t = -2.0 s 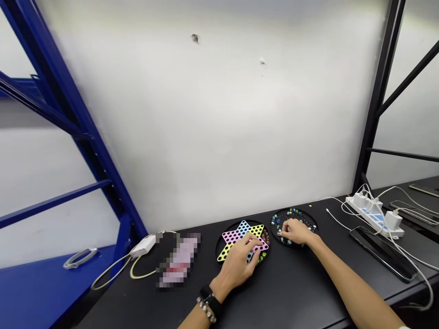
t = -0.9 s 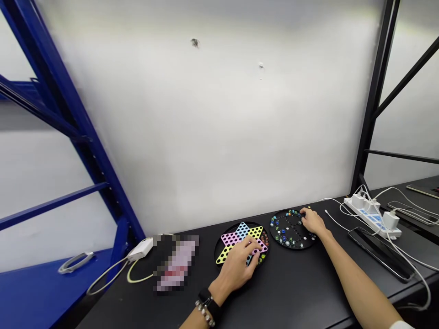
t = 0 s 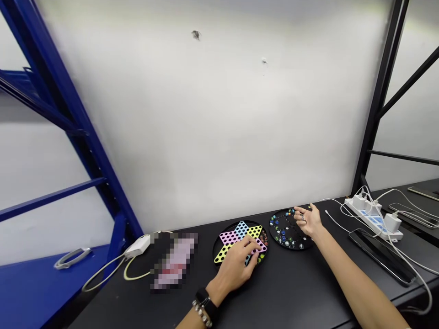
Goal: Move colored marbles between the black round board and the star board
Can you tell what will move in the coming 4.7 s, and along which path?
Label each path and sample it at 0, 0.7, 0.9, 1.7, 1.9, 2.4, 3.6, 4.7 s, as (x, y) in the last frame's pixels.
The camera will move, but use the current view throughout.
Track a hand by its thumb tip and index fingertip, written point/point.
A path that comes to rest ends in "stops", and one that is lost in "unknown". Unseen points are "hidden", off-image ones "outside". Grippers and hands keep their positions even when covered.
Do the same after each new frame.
right hand: (308, 204)/(297, 206) (312, 204)/(306, 204) (313, 201)/(308, 203) (289, 215)/(289, 212) (287, 213)/(287, 213) (275, 213)/(276, 216) (299, 199)/(298, 205) (307, 202)/(306, 206)

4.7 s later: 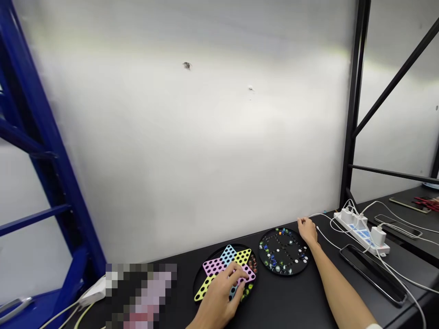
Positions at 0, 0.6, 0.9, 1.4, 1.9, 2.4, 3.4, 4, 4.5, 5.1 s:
handful of light blue marbles: hidden hidden hidden hidden hidden hidden (298, 230) (303, 228) (296, 230) (286, 232)
right hand: (300, 219)/(299, 223) (299, 220)/(298, 224) (291, 222)/(292, 224) (286, 231)/(285, 228) (289, 217)/(289, 219) (282, 218)/(289, 225) (302, 216)/(291, 217) (307, 216)/(296, 215) (282, 220)/(282, 226) (288, 218)/(280, 221)

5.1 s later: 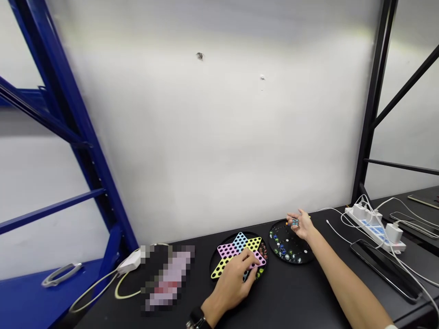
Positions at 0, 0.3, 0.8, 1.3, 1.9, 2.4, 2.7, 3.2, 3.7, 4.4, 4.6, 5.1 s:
handful of light blue marbles: (295, 222) (297, 221) (309, 220) hidden hidden hidden hidden (251, 236) stops
left hand: (255, 266)/(260, 268) (255, 266)/(260, 268) (255, 266)/(260, 267) (242, 257)/(247, 259) (245, 261)/(251, 264) (250, 266)/(254, 269) (250, 265)/(255, 267) stops
right hand: (297, 210)/(289, 212) (303, 208)/(293, 209) (307, 209)/(305, 211) (269, 209)/(272, 219) (239, 233)/(241, 238) (239, 233)/(238, 233) (241, 236)/(237, 237) (275, 218)/(273, 217) (289, 224)/(290, 222) (272, 231)/(277, 234) (282, 215)/(282, 223) (276, 243)/(279, 244)

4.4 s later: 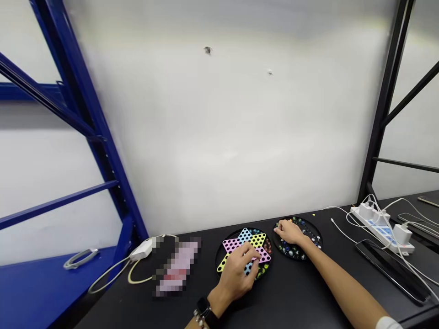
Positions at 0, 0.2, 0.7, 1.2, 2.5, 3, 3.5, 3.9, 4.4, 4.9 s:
handful of dark blue marbles: hidden (292, 217) hidden hidden hidden (308, 216) hidden hidden hidden hidden
left hand: (255, 258)/(261, 261) (256, 258)/(261, 261) (257, 257)/(262, 260) (257, 256)/(261, 260) (256, 257)/(261, 260) (256, 257)/(261, 259) (256, 257)/(261, 260) (257, 256)/(262, 259) (247, 247)/(252, 249) (234, 242)/(239, 244)
right hand: (276, 227)/(281, 230) (286, 212)/(286, 220) (280, 239)/(283, 240) (286, 241)/(287, 241) (303, 219)/(305, 221) (312, 202)/(302, 210) (304, 228)/(318, 236) (318, 242)/(322, 242) (297, 210)/(298, 219) (223, 237)/(230, 240)

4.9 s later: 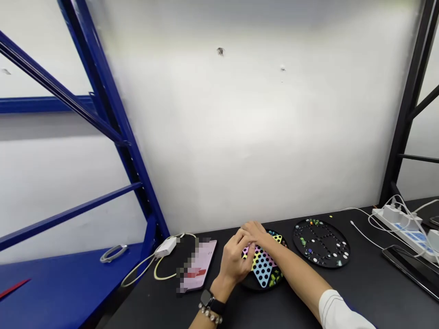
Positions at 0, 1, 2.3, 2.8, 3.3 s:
left hand: (252, 243)/(257, 245) (258, 245)/(263, 248) (257, 250)/(256, 236) (261, 246)/(259, 233) (265, 245)/(260, 233)
right hand: (240, 237)/(246, 239) (241, 221)/(244, 226) (315, 230)/(315, 231) (331, 259)/(331, 257) (320, 239)/(325, 240)

